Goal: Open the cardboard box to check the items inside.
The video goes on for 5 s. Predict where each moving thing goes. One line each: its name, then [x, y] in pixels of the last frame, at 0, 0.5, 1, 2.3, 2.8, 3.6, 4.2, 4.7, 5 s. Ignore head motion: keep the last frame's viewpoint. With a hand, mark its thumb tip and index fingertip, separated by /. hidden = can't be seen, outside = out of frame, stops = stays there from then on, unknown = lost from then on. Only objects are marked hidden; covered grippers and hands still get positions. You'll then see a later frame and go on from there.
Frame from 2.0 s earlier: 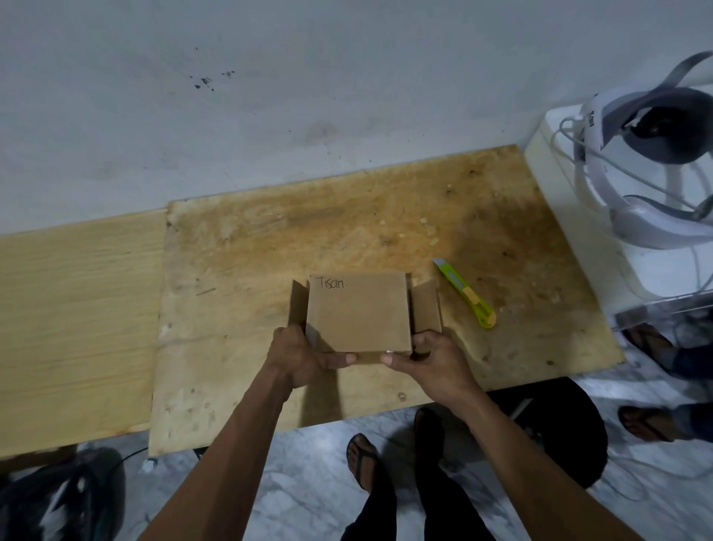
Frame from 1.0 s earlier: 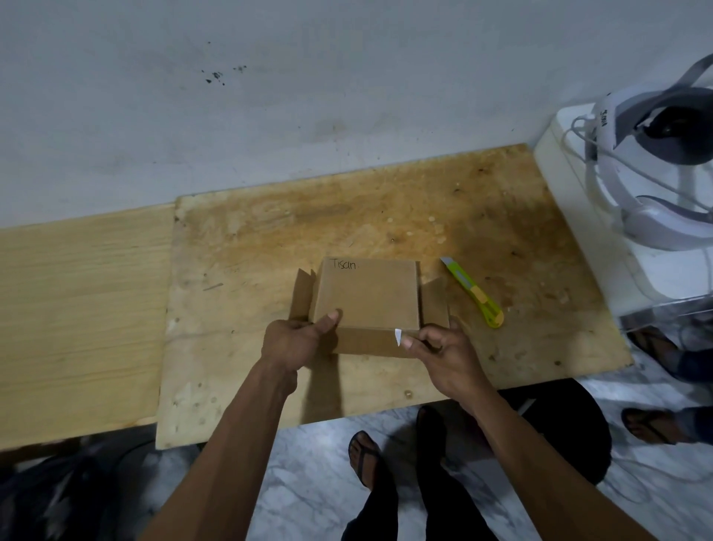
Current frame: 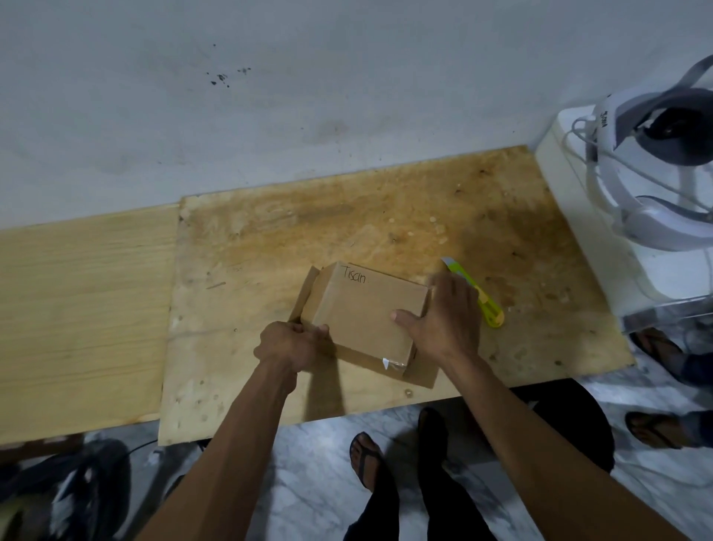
brown cardboard box labeled Tisan: [368, 319] [367, 323] [372, 322] [371, 313] [370, 313] [386, 304] stops
green and yellow utility knife: [477, 292] [477, 292] [477, 292] [477, 292] [477, 292] [466, 287] [462, 340] [450, 331] [445, 330]
left hand: [331, 323]/[315, 340] [331, 321]/[312, 328] [327, 322]/[315, 334] [326, 337]/[323, 334] [328, 336]/[310, 336] [386, 323]/[359, 261] [396, 347]/[371, 265] [384, 349]/[370, 262] [383, 347]/[369, 260]
right hand: [394, 313]/[427, 287] [396, 305]/[410, 283] [408, 327]/[422, 319] [393, 360]/[401, 322] [406, 355]/[403, 322] [471, 303]/[472, 281] [469, 342]/[455, 324] [458, 336]/[452, 318] [451, 336]/[443, 318]

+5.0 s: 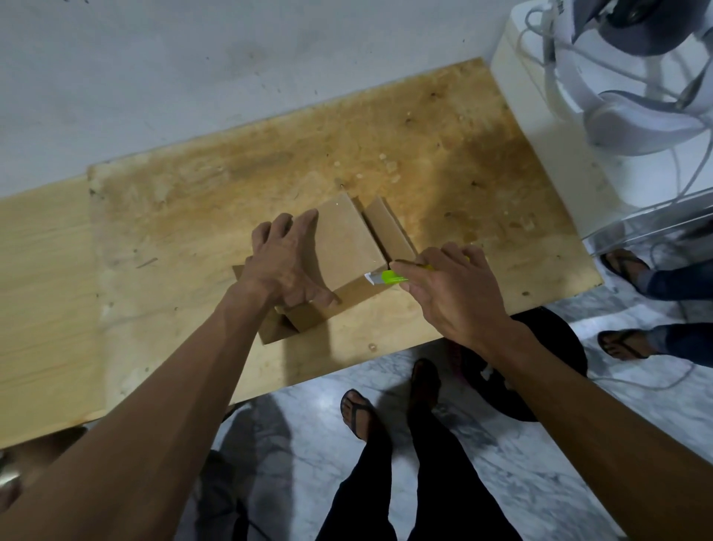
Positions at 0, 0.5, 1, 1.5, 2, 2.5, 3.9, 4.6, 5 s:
brown cardboard box labeled Tisan: [338, 260] [339, 260] [340, 260] [339, 259] [340, 258] [343, 248] [347, 247] [348, 247] [348, 255]
green and yellow utility knife: [401, 276] [405, 272] [426, 254] [403, 266] [417, 258] [432, 242] [332, 349] [308, 384] [393, 350]
left hand: [336, 303]/[311, 210] [334, 300]/[312, 209] [337, 297]/[311, 211] [336, 294]/[311, 210] [337, 292]/[311, 209] [349, 280]/[313, 204] [347, 257]/[316, 197] [350, 254]/[322, 195] [361, 304]/[328, 203]
right hand: [408, 281]/[398, 262] [412, 275]/[404, 259] [435, 261]/[425, 244] [412, 271]/[405, 255] [424, 266]/[417, 249] [437, 243]/[429, 231] [331, 338]/[325, 337] [308, 376]/[310, 389] [389, 344]/[384, 342]

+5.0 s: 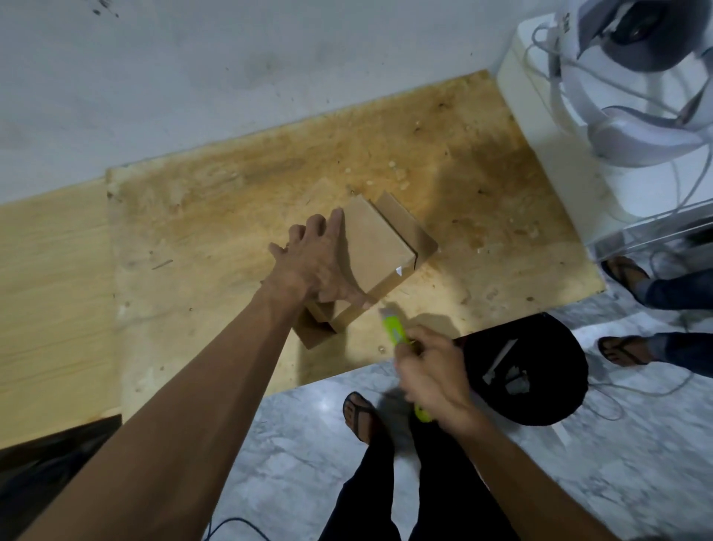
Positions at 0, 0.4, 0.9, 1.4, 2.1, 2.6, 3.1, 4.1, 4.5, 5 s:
brown cardboard box labeled Tisan: [360, 260] [361, 262] [350, 268] [347, 268] [344, 266] [349, 274] [352, 275] [351, 278] [356, 283] [349, 278]
green and yellow utility knife: [403, 351] [451, 271] [448, 253] [459, 270] [459, 270] [455, 265] [452, 270] [407, 294] [426, 284] [465, 274]
left hand: [372, 307]/[341, 209] [361, 302]/[344, 211] [334, 311]/[342, 216] [330, 315]/[342, 222] [333, 303]/[345, 221] [337, 309]/[342, 224] [337, 311]/[342, 224] [336, 315]/[342, 226] [343, 312]/[347, 226] [334, 302]/[339, 224]
right hand: [400, 346]/[394, 344] [449, 267]/[455, 265] [447, 255]/[452, 251] [365, 297]/[387, 254] [373, 294]/[393, 262] [454, 273]/[464, 251] [456, 287]/[460, 271] [420, 306]/[414, 278] [440, 299]/[439, 271] [475, 288]/[476, 265]

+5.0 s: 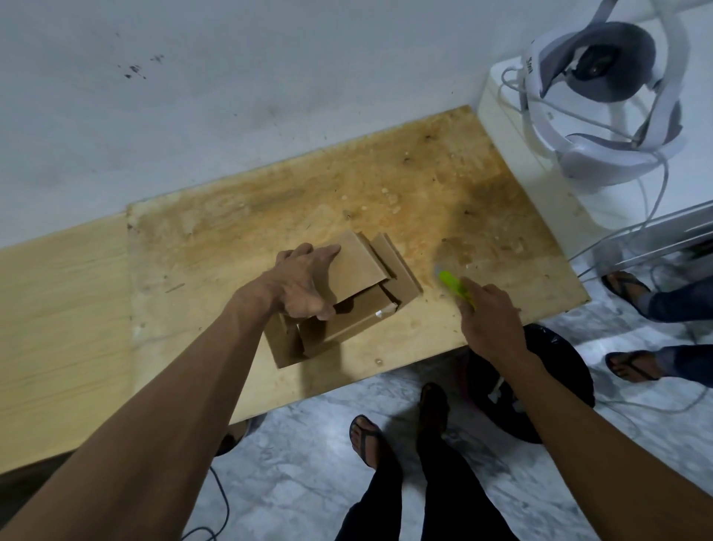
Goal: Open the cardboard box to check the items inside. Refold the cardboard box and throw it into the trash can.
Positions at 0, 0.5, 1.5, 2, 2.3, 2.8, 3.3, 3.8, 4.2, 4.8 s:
brown cardboard box labeled Tisan: [344, 293] [332, 293] [315, 259] [320, 268] [321, 270] [299, 241] [289, 249] [282, 258] [297, 267] [294, 266]
left hand: [331, 316]/[335, 245] [294, 273]/[309, 253] [254, 226]/[231, 196] [306, 256]/[265, 223] [302, 255]/[264, 221] [294, 238]/[266, 209] [301, 320]/[291, 290] [311, 320]/[305, 340] [322, 355]/[292, 299] [323, 351]/[242, 288]
right hand: [464, 301]/[465, 280] [383, 277]/[390, 237] [348, 174]/[347, 189] [350, 222]/[352, 205] [353, 239]/[358, 211] [349, 229]/[346, 213] [315, 310]/[322, 270] [343, 338]/[355, 326] [343, 338]/[341, 304] [347, 265]/[355, 236]

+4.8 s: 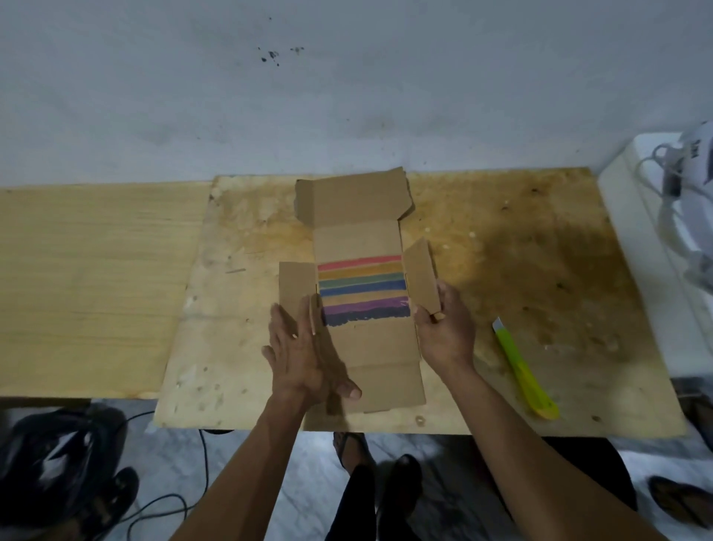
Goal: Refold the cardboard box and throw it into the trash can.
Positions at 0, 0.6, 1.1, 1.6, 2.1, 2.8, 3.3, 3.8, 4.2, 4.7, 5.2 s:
brown cardboard box labeled Tisan: [361, 290] [355, 287] [360, 287] [360, 272] [356, 249] [355, 247] [352, 245] [353, 247] [355, 252] [361, 270] [364, 267]
left hand: [365, 391]/[301, 296] [355, 385]/[310, 281] [347, 377]/[339, 288] [336, 363]/[337, 296] [343, 319]/[338, 301] [340, 305]/[337, 313] [346, 293]/[311, 279] [351, 290]/[311, 271] [354, 289]/[284, 254] [336, 307]/[323, 271] [346, 277]/[338, 265]
right hand: [417, 306]/[434, 278] [369, 330]/[386, 293] [401, 344]/[392, 297] [404, 352]/[399, 302] [393, 308]/[403, 323] [383, 308]/[391, 301] [379, 286]/[407, 273] [381, 188]/[415, 189] [402, 217]/[400, 208] [418, 262]/[398, 260] [396, 258]/[407, 228]

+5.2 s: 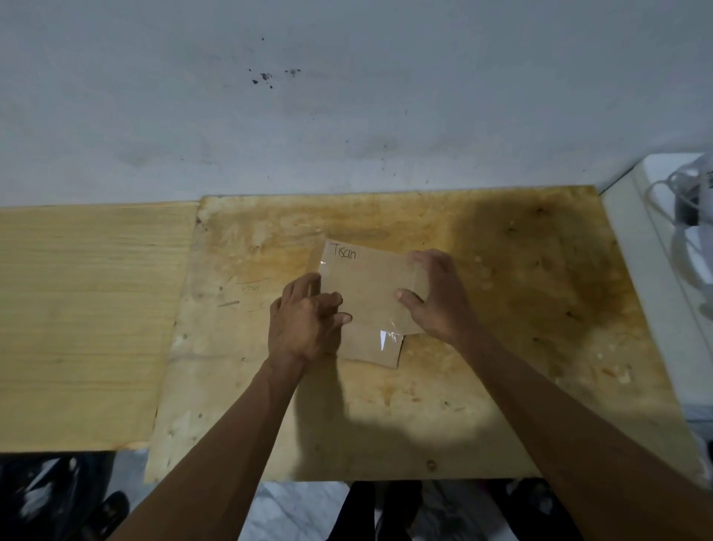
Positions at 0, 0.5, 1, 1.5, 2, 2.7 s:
brown cardboard box labeled Tisan: [368, 300] [364, 302] [388, 304] [509, 392] outside outside
left hand: [350, 313]/[339, 298] [349, 325]/[306, 250] [364, 297]/[336, 261] [486, 352]/[445, 287] outside outside
right hand: [402, 291]/[412, 257] [389, 297]/[418, 281] [436, 290]/[447, 286] [580, 425]/[591, 413] outside outside

